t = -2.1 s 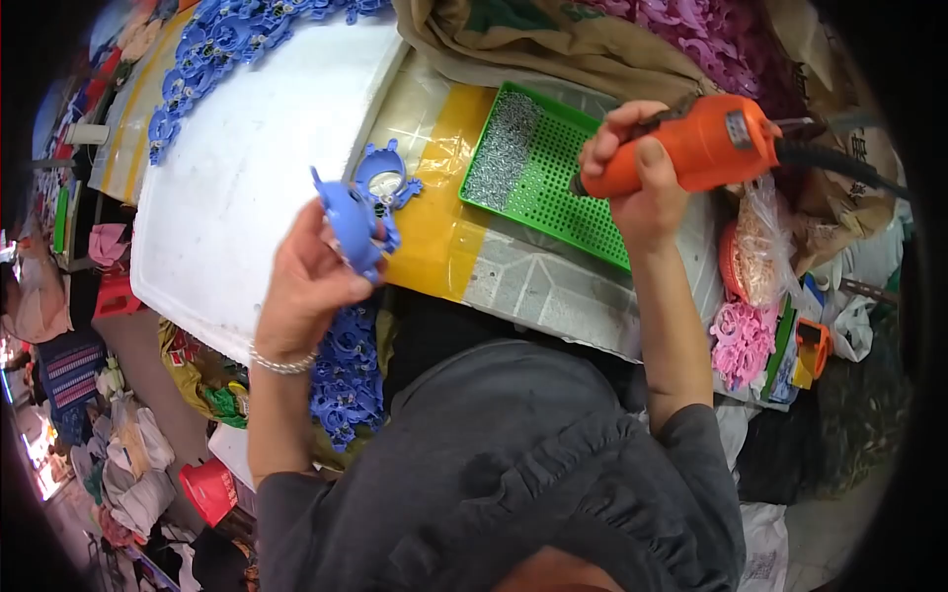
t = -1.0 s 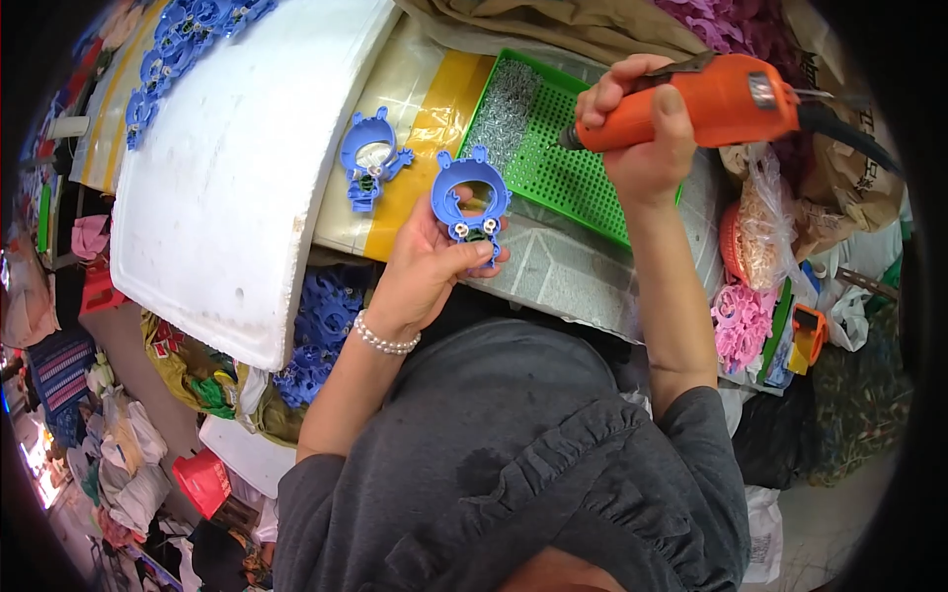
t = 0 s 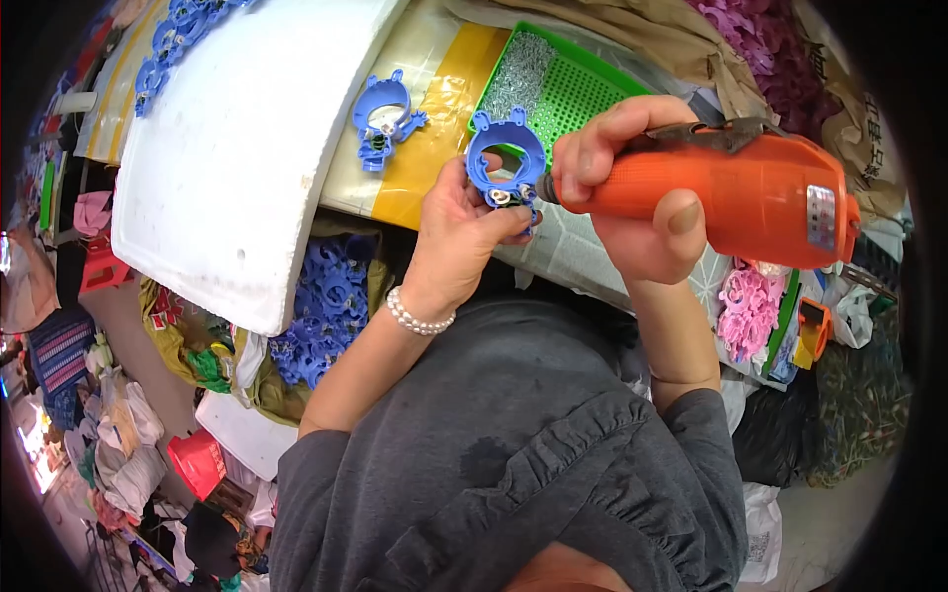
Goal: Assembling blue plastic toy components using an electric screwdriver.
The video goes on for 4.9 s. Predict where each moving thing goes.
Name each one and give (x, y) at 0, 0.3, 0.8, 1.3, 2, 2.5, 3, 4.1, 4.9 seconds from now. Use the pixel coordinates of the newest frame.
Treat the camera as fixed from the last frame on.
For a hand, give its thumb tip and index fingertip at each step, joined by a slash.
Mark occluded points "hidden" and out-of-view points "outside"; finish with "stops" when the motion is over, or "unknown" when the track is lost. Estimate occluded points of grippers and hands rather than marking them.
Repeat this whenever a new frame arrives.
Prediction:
orange electric screwdriver: (714, 192) (708, 218) (686, 89) (680, 89) (747, 207) (716, 206) (693, 242) (703, 148) (729, 110)
blue plastic toy shell: (505, 167) (501, 176) (502, 172) (510, 175) (528, 170) (527, 170) (523, 173) hidden hidden
left hand: (530, 211)/(506, 165) (524, 218)/(501, 170) (515, 211)/(495, 164) (522, 215)/(501, 169) (536, 209)/(523, 170) (544, 217)/(521, 180) (546, 214)/(523, 181) (247, 346)/(241, 344) outside
right hand: (696, 207)/(606, 119) (664, 248)/(593, 149) (643, 67)/(626, 60) (637, 68)/(623, 63) (767, 229)/(657, 112) (712, 230)/(615, 126) (656, 268)/(584, 162) (688, 153)/(640, 98) (720, 107)/(676, 75)

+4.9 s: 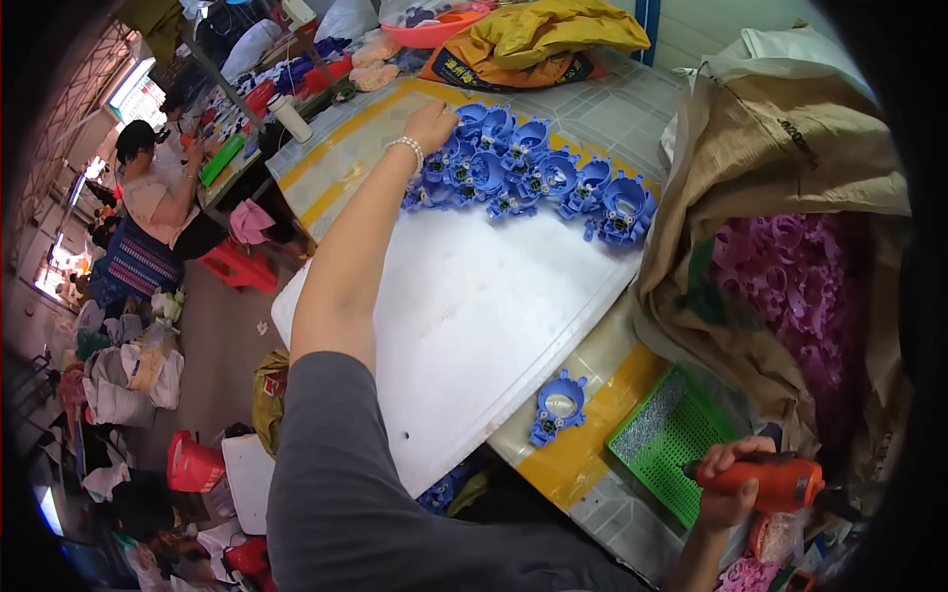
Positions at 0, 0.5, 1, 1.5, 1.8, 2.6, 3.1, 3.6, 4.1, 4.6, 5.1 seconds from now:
orange electric screwdriver: (763, 480) (767, 468) (763, 489) (752, 476) (740, 467) (733, 468) (740, 470) (715, 566) (705, 558) (693, 568) (743, 475)
blue plastic toy shell: hidden (462, 114) (456, 133) (502, 408) (555, 484) (592, 480) (597, 481) (610, 479) (613, 483) (611, 485) (604, 478)
left hand: (459, 119)/(444, 103) (462, 125)/(448, 114) (460, 167)/(450, 133) (522, 460)/(523, 399) (570, 518)/(576, 477) (592, 512)/(598, 474) (594, 512)/(604, 480) (609, 509)/(610, 482) (612, 512)/(613, 483) (612, 515)/(617, 489) (603, 507)/(611, 476)
right hand: (754, 484)/(748, 444) (757, 472)/(750, 437) (748, 495)/(745, 450) (730, 472)/(729, 438) (716, 461)/(711, 436) (713, 458)/(712, 437) (718, 460)/(718, 437) (722, 589)/(707, 523) (696, 566)/(683, 507) (662, 577)/(663, 518) (722, 462)/(720, 439)

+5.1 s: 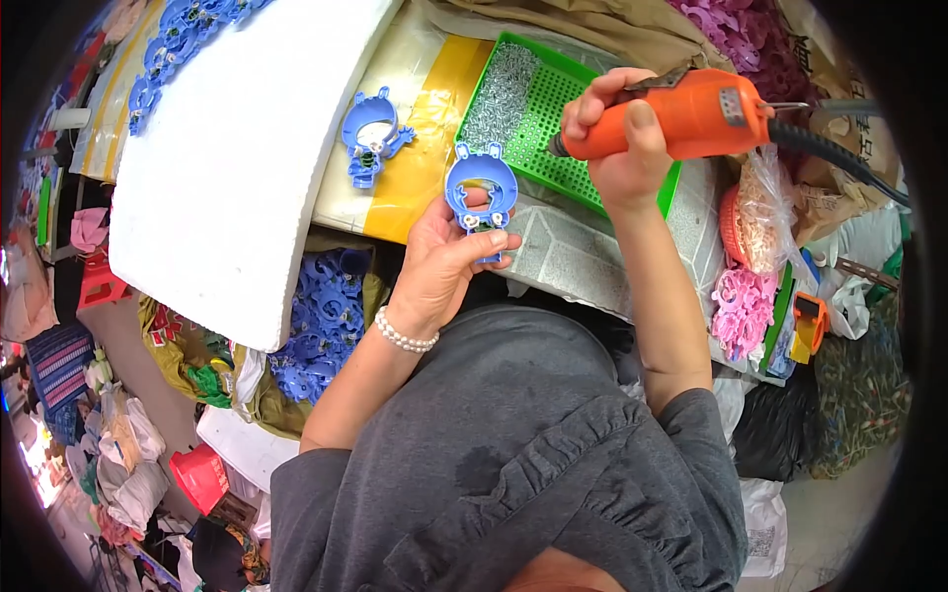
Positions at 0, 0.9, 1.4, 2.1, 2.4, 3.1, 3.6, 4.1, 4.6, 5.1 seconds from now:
orange electric screwdriver: (674, 118) (682, 121) (693, 249) (651, 267) (700, 265) (686, 182) (692, 141) (698, 130) (692, 136) (710, 141)
blue plastic toy shell: (481, 197) (496, 205) (509, 199) (508, 198) (491, 209) hidden hidden hidden hidden hidden
blue plastic toy shell: hidden hidden hidden hidden hidden hidden hidden hidden (181, 11) (184, 65)
left hand: (500, 234)/(492, 194) (511, 242)/(500, 204) (527, 237)/(508, 205) (530, 235)/(508, 208) (500, 251)/(481, 205) (259, 365)/(246, 364) (141, 135)/(138, 133) (206, 7)/(197, 4) (198, 12)/(194, 15) (187, 42)/(194, 44)
right hand: (627, 101)/(609, 82) (666, 108)/(616, 76) (726, 276)/(608, 155) (636, 311)/(555, 201) (765, 335)/(665, 176) (700, 196)/(629, 125) (685, 146)/(638, 99) (690, 131)/(654, 99) (678, 132)/(645, 100) (683, 135)/(657, 98)

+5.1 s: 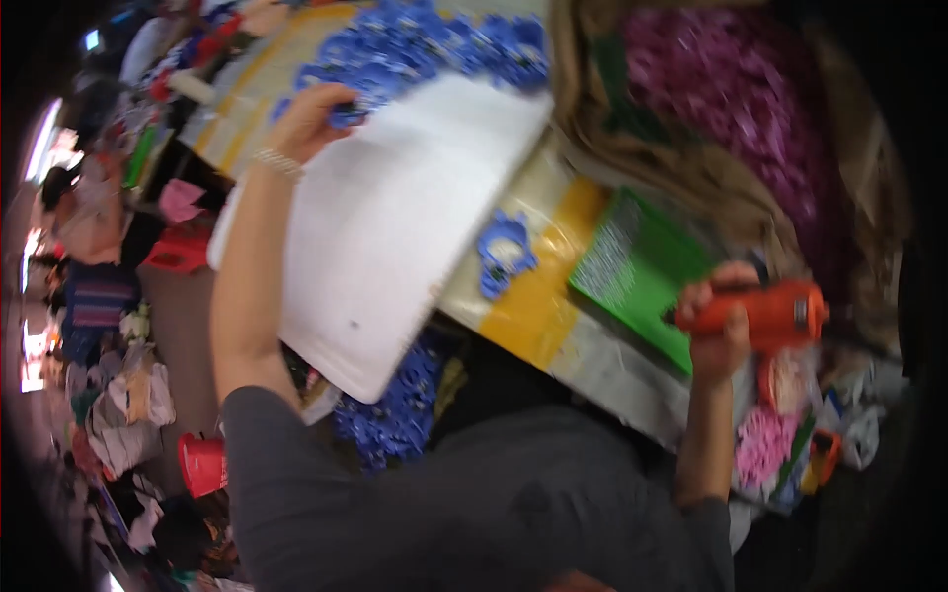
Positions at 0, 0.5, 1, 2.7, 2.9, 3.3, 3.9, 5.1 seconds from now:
orange electric screwdriver: (755, 314) (732, 250) (728, 247) (716, 385) (742, 282) (729, 265) (743, 286) (683, 411)
blue plastic toy shell: (345, 111) (476, 322) (543, 326) (574, 332) (582, 333) (586, 335) (589, 333) (595, 336)
left hand: (353, 91)/(357, 94) (456, 327)/(494, 311) (555, 363)/(560, 322) (589, 364)/(589, 340) (593, 364)/(594, 335) (594, 369)/(594, 338) (596, 366)/(594, 341) (603, 371)/(600, 349)
right hand: (737, 311)/(726, 273) (707, 235)/(696, 222) (703, 229)/(692, 219) (715, 403)/(676, 328) (731, 275)/(700, 239) (708, 248)/(695, 231) (749, 277)/(711, 238) (699, 448)/(655, 355)

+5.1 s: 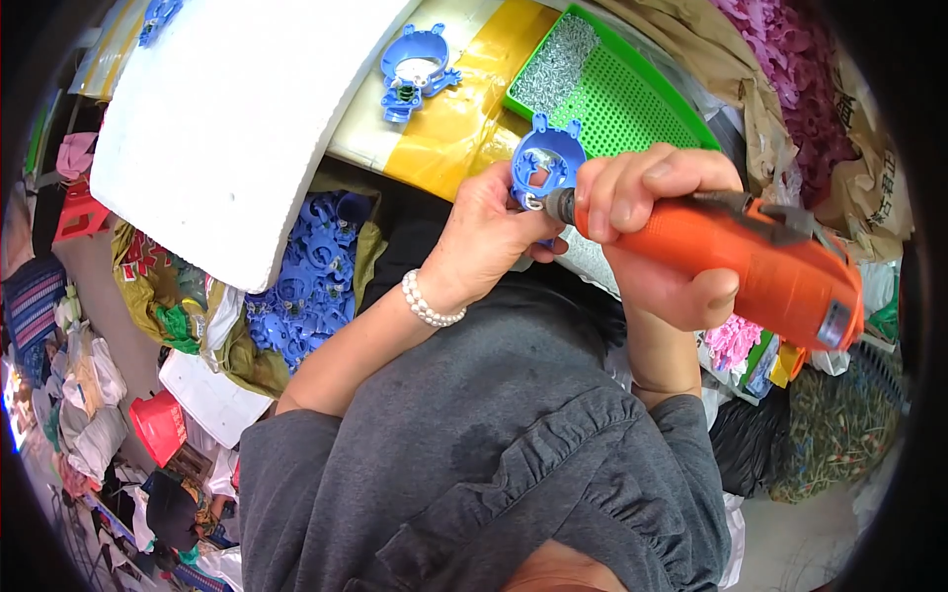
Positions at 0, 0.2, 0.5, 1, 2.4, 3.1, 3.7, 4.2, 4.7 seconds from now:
orange electric screwdriver: (721, 259) (706, 270) (753, 273) (744, 207) (744, 153) (766, 133) (716, 115) (717, 115) (741, 137)
blue plastic toy shell: (547, 170) (540, 170) (526, 180) hidden hidden hidden hidden hidden hidden
blue plastic toy shell: hidden hidden hidden hidden hidden (384, 147) (520, 179) (529, 173) (530, 169)
left hand: (563, 216)/(554, 188) (556, 212)/(555, 189) (533, 233)/(523, 202) (278, 322)/(241, 304) unknown
right hand: (749, 319)/(666, 171) (717, 341)/(647, 194) (794, 368)/(758, 202) (756, 236)/(694, 134) (738, 157)/(695, 108) (741, 114)/(704, 76) (678, 90)/(656, 70) (680, 90)/(659, 71) (736, 127)/(684, 77)

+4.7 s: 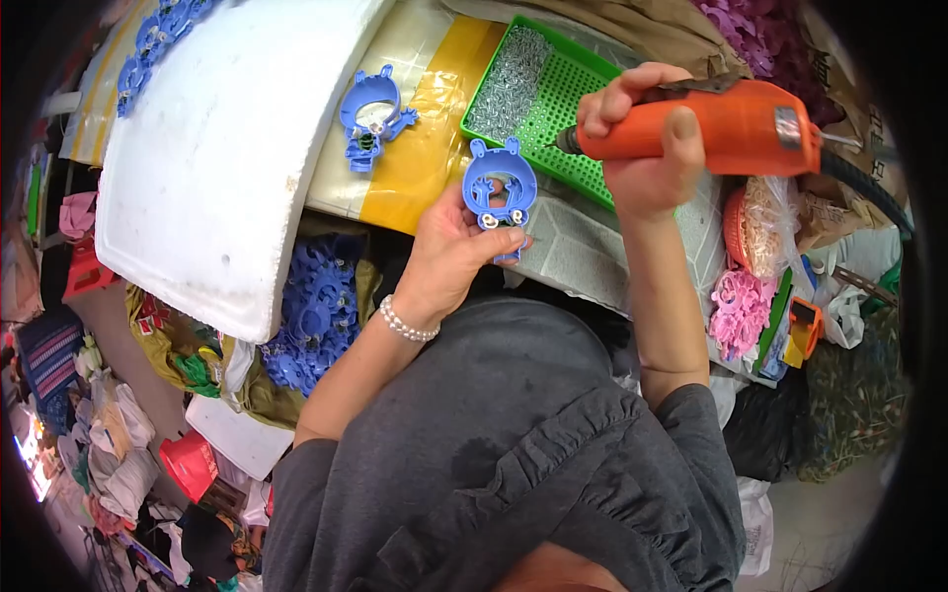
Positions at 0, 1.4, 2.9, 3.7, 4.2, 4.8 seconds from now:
orange electric screwdriver: (702, 129) (725, 260) (713, 272) (657, 290) (722, 270) (690, 185)
blue plastic toy shell: (499, 194) (504, 204) (524, 210) (519, 206) (492, 221) hidden
left hand: (522, 232)/(505, 192) (521, 245)/(506, 200) (525, 253)/(523, 212) (530, 246)/(521, 214) (494, 273)/(487, 222) (276, 375)/(253, 369)
right hand: (694, 120)/(633, 75) (748, 291)/(661, 170) (748, 313)/(644, 174) (627, 307)/(570, 208) (769, 310)/(699, 186) (703, 212)/(643, 85)

